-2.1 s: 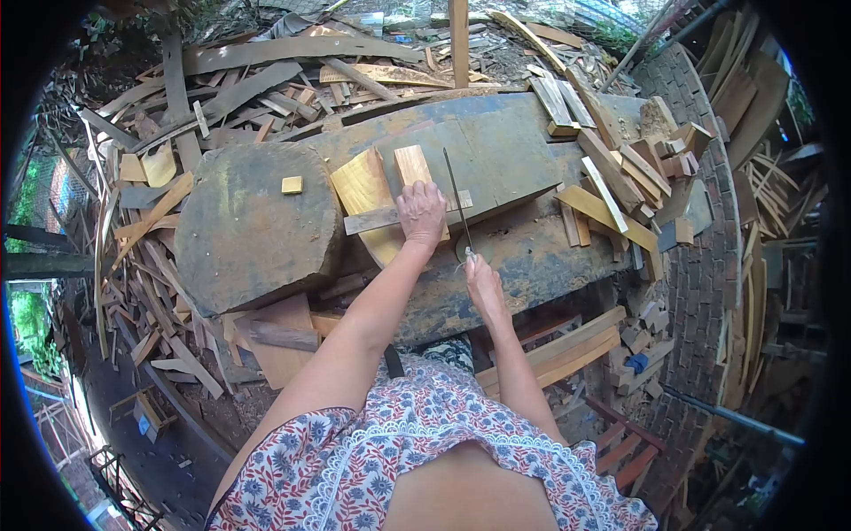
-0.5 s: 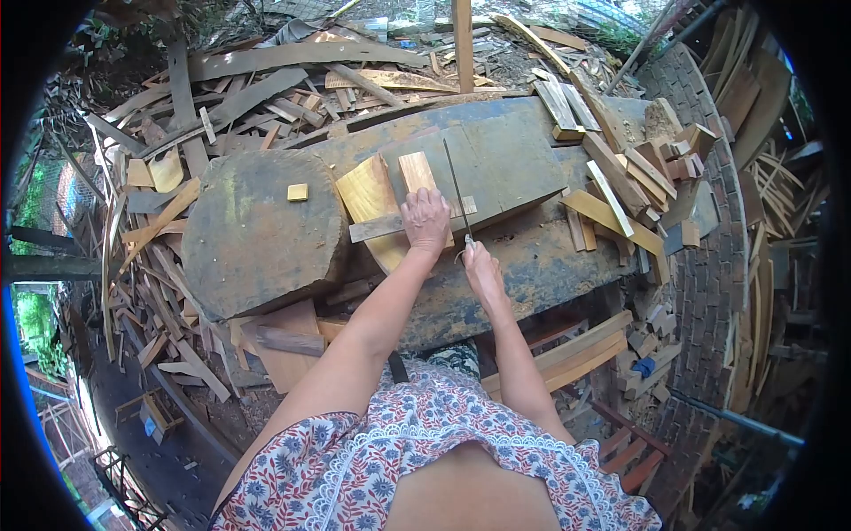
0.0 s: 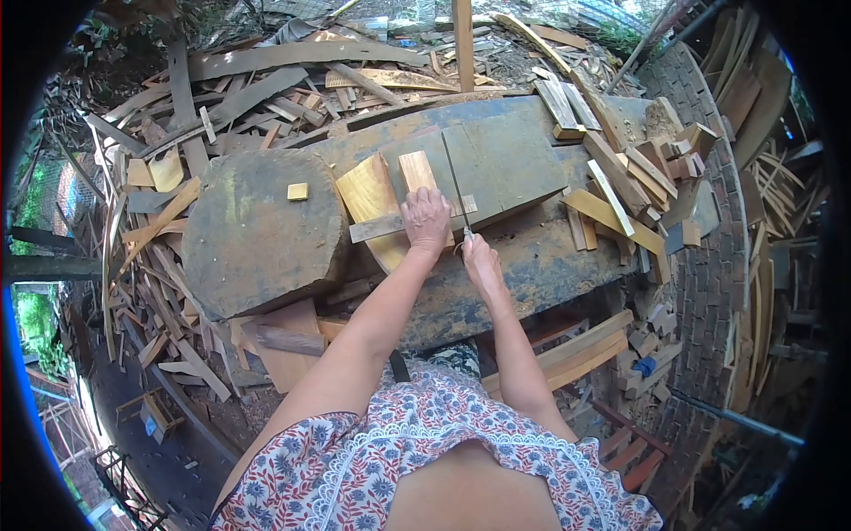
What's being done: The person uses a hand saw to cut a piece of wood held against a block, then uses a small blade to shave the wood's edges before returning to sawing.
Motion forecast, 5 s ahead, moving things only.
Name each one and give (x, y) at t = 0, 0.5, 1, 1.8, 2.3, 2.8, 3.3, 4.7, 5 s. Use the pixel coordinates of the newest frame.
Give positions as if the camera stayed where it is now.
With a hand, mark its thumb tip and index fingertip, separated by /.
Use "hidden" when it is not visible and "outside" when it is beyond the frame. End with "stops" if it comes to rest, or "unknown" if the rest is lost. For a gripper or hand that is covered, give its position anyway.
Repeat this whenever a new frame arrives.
right hand: (468, 238)/(471, 247) (473, 249)/(474, 257) (472, 253)/(472, 263) (470, 241)/(471, 251) (472, 251)/(473, 259) (473, 255)/(473, 263) (469, 248)/(470, 256) (474, 254)/(472, 262) (472, 245)/(471, 254)

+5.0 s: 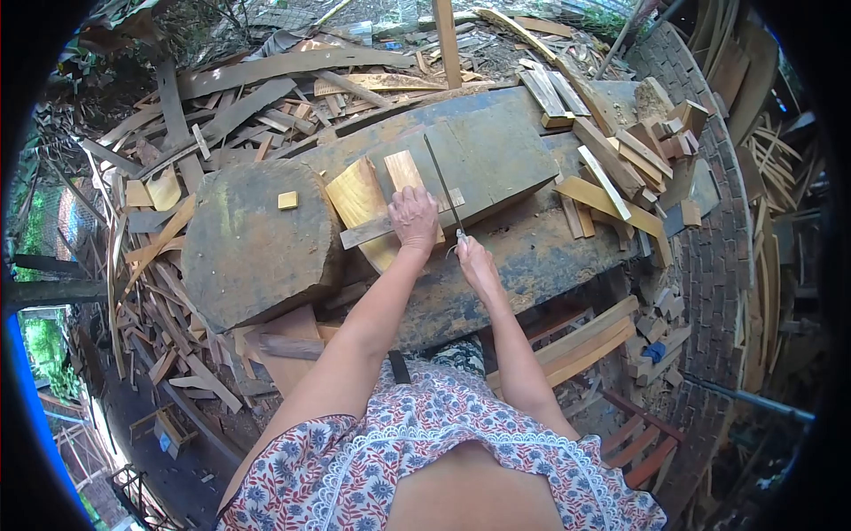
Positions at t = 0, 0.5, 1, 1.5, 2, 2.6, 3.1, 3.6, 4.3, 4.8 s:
hand saw: (448, 194) (452, 205) (454, 210) (454, 211) (453, 206) (453, 210) (453, 209) (449, 202) (447, 198) (451, 216)
right hand: (461, 240)/(462, 249) (467, 253)/(466, 261) (466, 255)/(463, 264) (468, 258)/(466, 266) (465, 251)/(465, 260) (466, 255)/(465, 264) (467, 254)/(465, 264) (460, 246)/(461, 255) (461, 243)/(464, 250) (466, 263)/(467, 268)

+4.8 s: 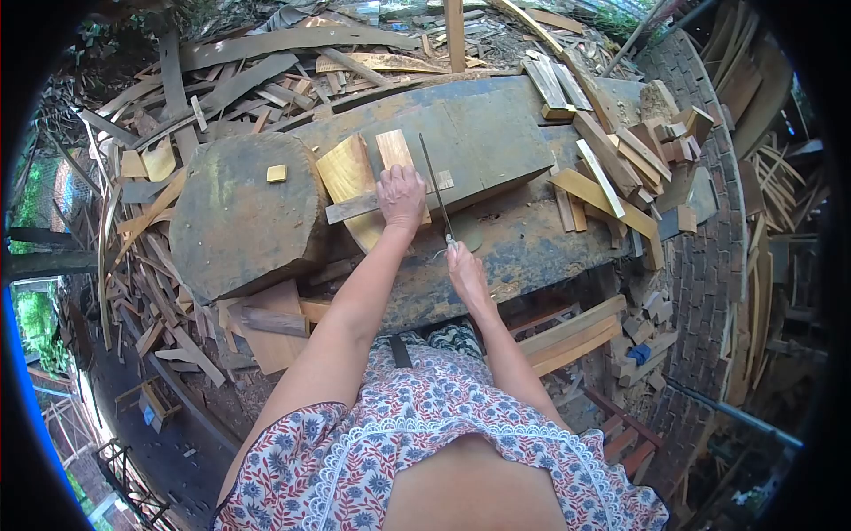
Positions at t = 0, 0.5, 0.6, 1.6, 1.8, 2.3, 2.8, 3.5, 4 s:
hand saw: (439, 198) (437, 207) (434, 193) (436, 207) (428, 181) (460, 248) (465, 242) (467, 215) (468, 219)
left hand: (416, 175)/(410, 175) (419, 176)/(411, 175) (419, 176)/(411, 175) (417, 176)/(410, 176) (415, 176)/(409, 176) (414, 177)/(406, 175) (398, 208)/(386, 187) (399, 194)/(383, 202) (415, 177)/(393, 180)
right hand: (450, 246)/(452, 251) (448, 254)/(454, 258) (446, 241)/(451, 245) (447, 251)/(451, 258) (441, 231)/(445, 237) (464, 296)/(464, 300) (475, 290)/(475, 293) (499, 258)/(496, 251) (497, 261)/(500, 257)

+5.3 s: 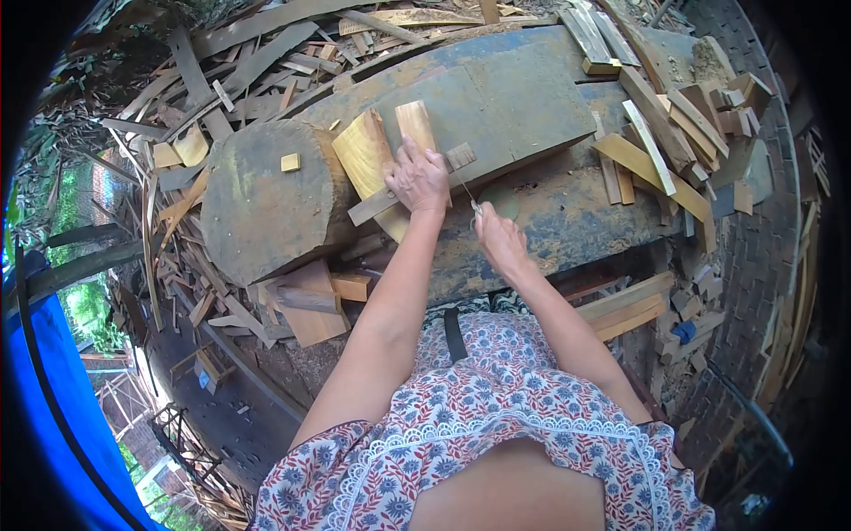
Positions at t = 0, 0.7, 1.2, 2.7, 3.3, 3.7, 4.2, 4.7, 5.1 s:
hand saw: (456, 174) (466, 194) (466, 197) (459, 186) (466, 194) (463, 182) (469, 197) (440, 195) (453, 213)
gray-brown wooden strip: (412, 185) (411, 184) (409, 184) (405, 184) (405, 185) (402, 181) (403, 182) (378, 195) (380, 191)
curved yellow wood piece: (371, 169) (371, 169) (371, 169) (371, 169) (371, 169) (371, 169) (370, 172) (361, 195) (361, 195)
pale rectangular wood block: (422, 149) (422, 149) (422, 149) (422, 149) (422, 149) (422, 149) (430, 153) (397, 158) (403, 152)
left hand: (426, 153)/(401, 138) (428, 153)/(404, 136) (425, 153)/(403, 136) (423, 154)/(399, 138) (422, 153)/(399, 138) (421, 152)/(399, 136) (437, 172)/(413, 140) (412, 182)/(382, 157) (413, 181)/(403, 163)
right hand: (480, 220)/(488, 220) (486, 245)/(493, 243) (481, 244)/(489, 243) (475, 236)/(484, 235) (480, 249)/(488, 245) (492, 232)/(501, 232) (485, 252)/(493, 253) (469, 248)/(478, 245) (468, 266)/(477, 266)

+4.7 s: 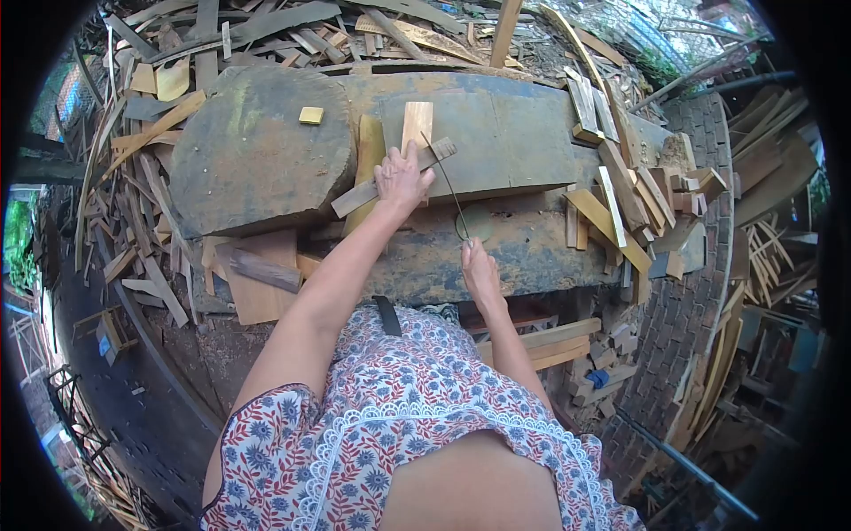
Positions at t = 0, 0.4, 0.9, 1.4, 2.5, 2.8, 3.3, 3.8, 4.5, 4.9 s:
hand saw: (452, 194) (461, 213) (455, 222) (455, 214) (453, 190) (451, 154) (450, 147) (451, 142) (454, 195) (451, 144)
left hand: (431, 175)/(412, 143) (438, 173)/(433, 154) (438, 149)/(432, 127) stops
right hand: (468, 247)/(473, 248) (465, 264)/(468, 267) (452, 271)/(456, 273) (453, 259)/(456, 263) (453, 236)/(455, 242) (451, 203)/(453, 209) (450, 196)/(452, 204) (450, 193)/(452, 198) (453, 241)/(456, 244) (450, 198)/(452, 202)

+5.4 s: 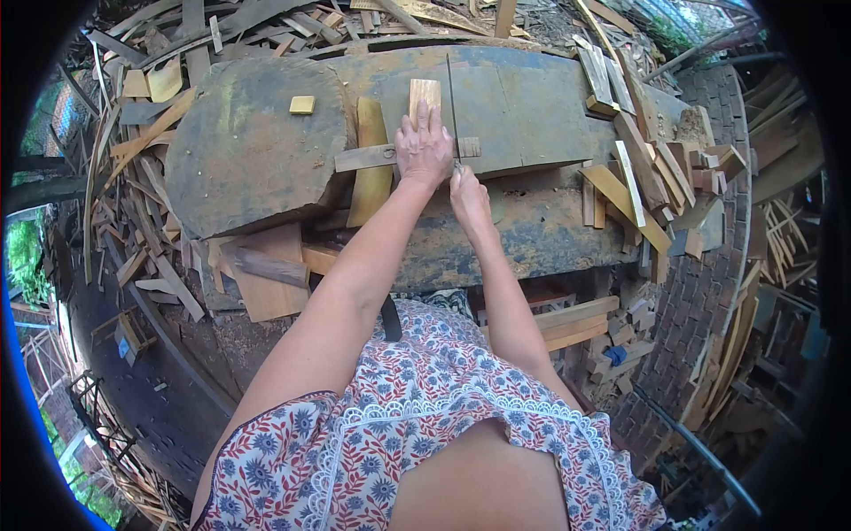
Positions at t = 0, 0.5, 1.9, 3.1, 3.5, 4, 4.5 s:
hand saw: (453, 119) (453, 118) (461, 179) (455, 125) (459, 167) (461, 174) (461, 182)
right hand: (457, 179)/(461, 183) (456, 177)/(460, 181) (462, 232)/(466, 233) (458, 183)/(461, 189) (462, 221)/(466, 224) (463, 227)/(466, 228) (463, 234)/(467, 235)

